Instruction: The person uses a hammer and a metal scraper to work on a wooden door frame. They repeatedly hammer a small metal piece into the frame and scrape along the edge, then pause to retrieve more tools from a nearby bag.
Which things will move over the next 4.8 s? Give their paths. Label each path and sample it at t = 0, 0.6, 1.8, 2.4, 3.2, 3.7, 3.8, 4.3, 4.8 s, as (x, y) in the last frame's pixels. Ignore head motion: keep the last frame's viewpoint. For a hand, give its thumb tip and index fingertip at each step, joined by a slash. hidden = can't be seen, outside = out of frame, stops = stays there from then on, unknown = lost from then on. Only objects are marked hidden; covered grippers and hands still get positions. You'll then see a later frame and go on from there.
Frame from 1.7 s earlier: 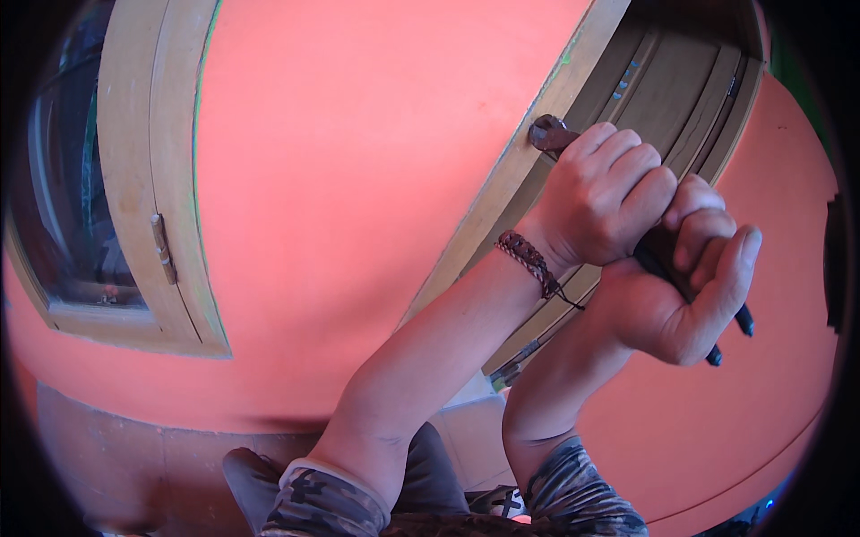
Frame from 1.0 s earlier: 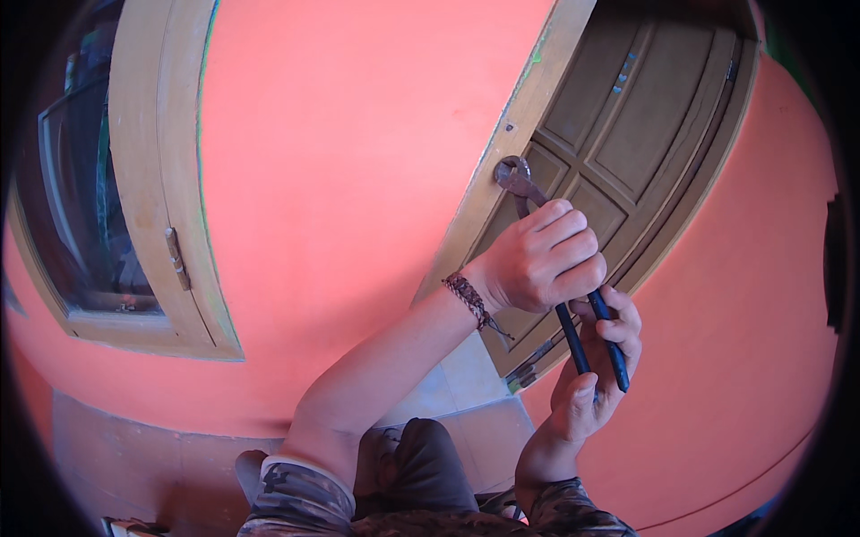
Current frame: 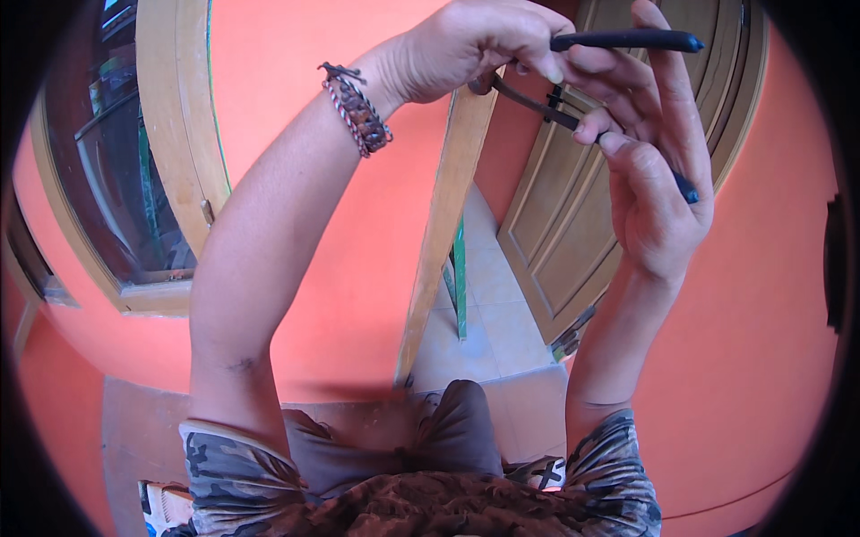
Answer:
rusty pincers with dark handles: (517, 97) (489, 101) (494, 91) (498, 75) (494, 83) (498, 77) stops
left hand: (543, 45)/(561, 64) (594, 136)/(572, 151) (541, 137)/(569, 166) (534, 117)/(579, 142) (534, 101)/(533, 53) (548, 102)/(529, 64) (547, 102)/(528, 66) (550, 103)/(533, 72) (545, 93)/(544, 66)
right hand: (618, 143)/(656, 21) (696, 232)/(586, 157) (609, 118)/(600, 135) (603, 102)/(608, 76) (594, 105)/(596, 118) (589, 93)/(611, 90) (578, 88)/(605, 94) (567, 103)/(593, 128) (534, 133)/(565, 152)

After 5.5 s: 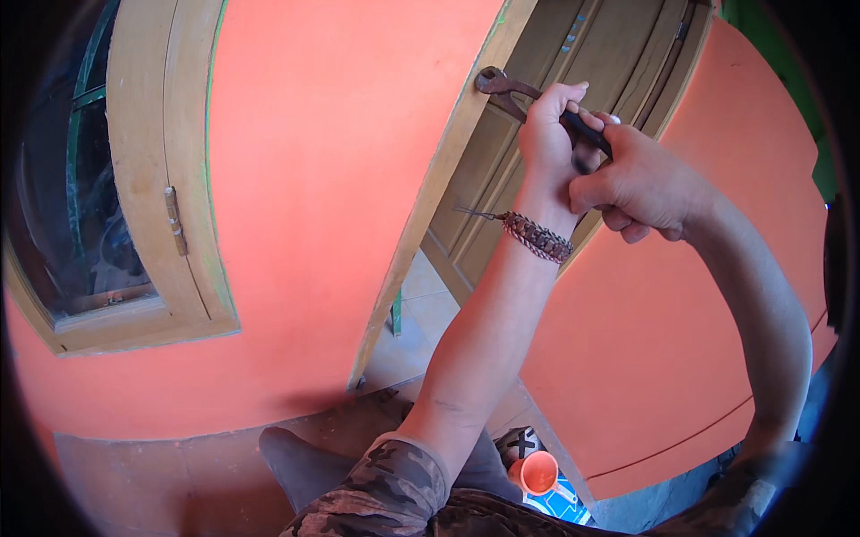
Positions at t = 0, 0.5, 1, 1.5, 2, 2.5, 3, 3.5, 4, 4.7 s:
rusty pincers with dark handles: (524, 90) (525, 89) (530, 78) (511, 66) (523, 68) (535, 101) (527, 96) (527, 80) (538, 85) (526, 80)
left hand: (574, 80)/(565, 104) (527, 77)/(576, 106) (515, 58)/(570, 65) (548, 36)/(562, 56) (554, 27)/(570, 42) (564, 84)/(585, 122) (529, 75)/(543, 141) (519, 45)/(553, 105) (537, 32)/(564, 65) (557, 63)/(562, 87)
right hand: (578, 199)/(585, 179) (582, 157)/(587, 171) (590, 102)/(616, 121) (658, 132)/(646, 72) (630, 38)/(634, 36) (609, 198)/(631, 190) (609, 181)/(607, 178) (629, 130)/(625, 135) (604, 104)/(622, 126) (582, 167)/(610, 169)

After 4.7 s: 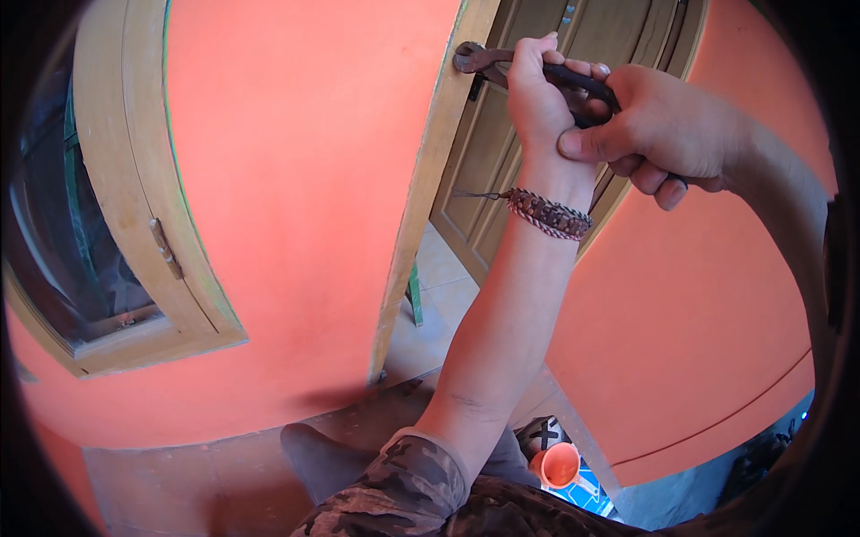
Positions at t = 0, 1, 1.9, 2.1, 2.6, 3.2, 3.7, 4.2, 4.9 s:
rusty pincers with dark handles: (500, 56) (448, 305) (494, 141) (506, 113) (501, 99) (503, 97) (502, 95) (501, 88) (503, 154)
left hand: (536, 33)/(547, 60) (480, 313)/(492, 340) (513, 137)/(541, 179) (537, 114)/(541, 152) (534, 92)/(538, 128) (533, 94)/(539, 125) (536, 97)/(540, 118) (542, 85)/(544, 105) (557, 129)/(536, 141)
right hand: (575, 152)/(610, 151) (491, 392)/(499, 394) (600, 253)/(566, 244) (630, 208)/(590, 194) (644, 180)/(582, 165) (627, 169)/(604, 154) (604, 144)/(604, 162) (573, 136)/(621, 166) (569, 264)/(578, 272)

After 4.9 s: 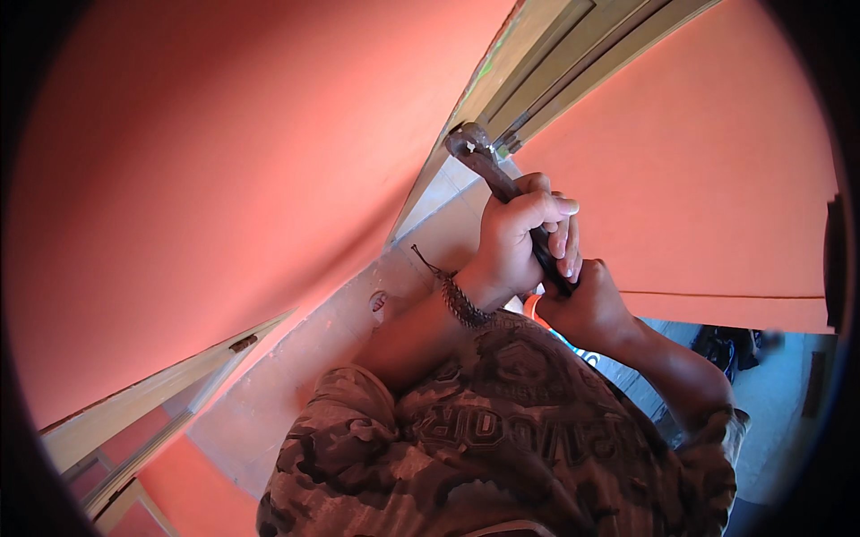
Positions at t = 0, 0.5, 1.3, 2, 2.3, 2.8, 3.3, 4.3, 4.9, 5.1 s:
rusty pincers with dark handles: (497, 179) (485, 185) (488, 185) (494, 177) (487, 180) (472, 176) (479, 182) (550, 242) (526, 277) (523, 273)
left hand: (557, 199)/(532, 223) (536, 205)/(513, 220) (530, 211)/(503, 238) (543, 212)/(535, 226) (530, 218)/(527, 233) (520, 221)/(506, 217) (530, 211)/(520, 223) (594, 255)/(562, 224) (549, 270)/(533, 254) (547, 262)/(530, 252)
right hand: (540, 293)/(547, 292) (496, 280)/(506, 278) (528, 318)/(530, 310) (509, 338)/(543, 334) (527, 314)/(529, 308) (498, 270)/(505, 262) (524, 295)/(534, 287) (492, 305)/(493, 275) (452, 288)/(449, 264) (446, 285)/(444, 263)

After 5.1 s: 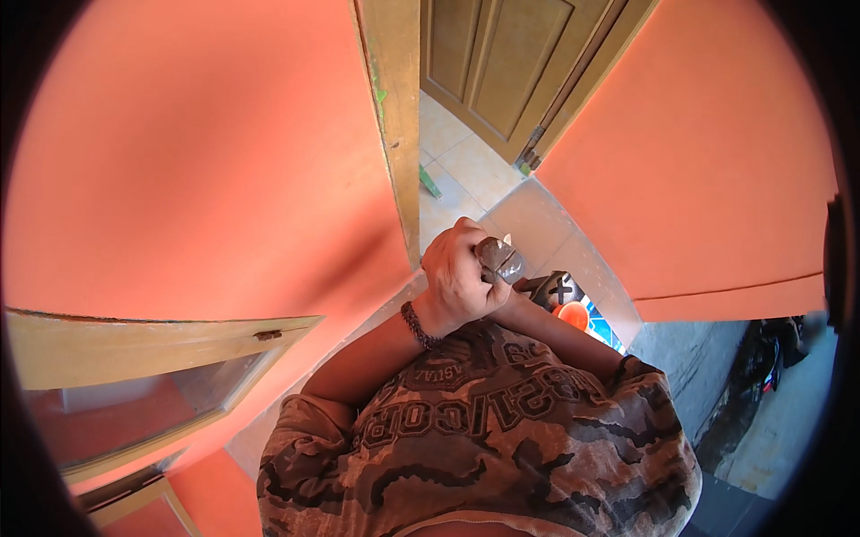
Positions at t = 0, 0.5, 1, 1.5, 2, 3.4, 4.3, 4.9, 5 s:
rusty pincers with dark handles: (500, 266) (493, 260) (461, 208) (453, 187) (449, 184) (444, 183) (449, 186) stops
left hand: (505, 248)/(484, 238) (489, 245)/(476, 228) (501, 213)/(473, 215) (492, 184)/(467, 197) (489, 177)/(469, 196) (475, 171)/(463, 200) (482, 200)/(463, 221) (476, 214)/(459, 227) (478, 214)/(460, 226)
right hand: (441, 285)/(440, 266) (438, 279)/(435, 263) (475, 291)/(479, 287) (487, 288)/(497, 298) (496, 287)/(517, 295) (475, 313)/(497, 293) (490, 279)/(495, 271) (478, 275)/(481, 268) (477, 273)/(481, 266)

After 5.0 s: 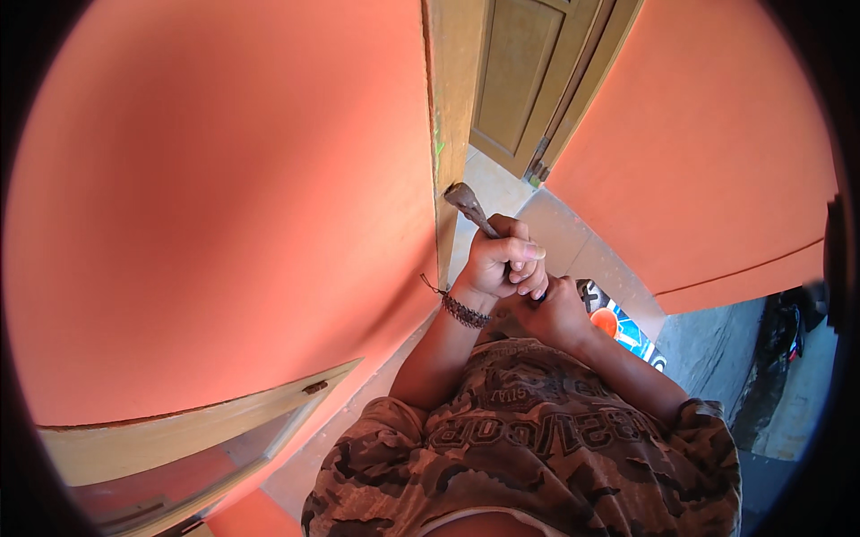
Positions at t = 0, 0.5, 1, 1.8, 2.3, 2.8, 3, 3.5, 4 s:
rusty pincers with dark handles: (485, 226) (485, 225) (502, 242) (548, 226) (553, 219) (541, 231) (532, 239) stops
left hand: (524, 248)/(509, 262) (529, 241)/(508, 255) (546, 255)/(530, 271) (448, 214)/(446, 197) (434, 206)/(431, 197) (477, 260)/(466, 254) (454, 229)/(444, 218) (435, 197)/(433, 193) (496, 295)/(494, 307)
right hand: (522, 302)/(524, 294) (510, 283)/(510, 275) (512, 294)/(516, 291) (552, 283)/(557, 277) (561, 271)/(564, 267) (556, 284)/(561, 275) (553, 289)/(557, 282) (556, 289)/(556, 283) (557, 295)/(559, 285)

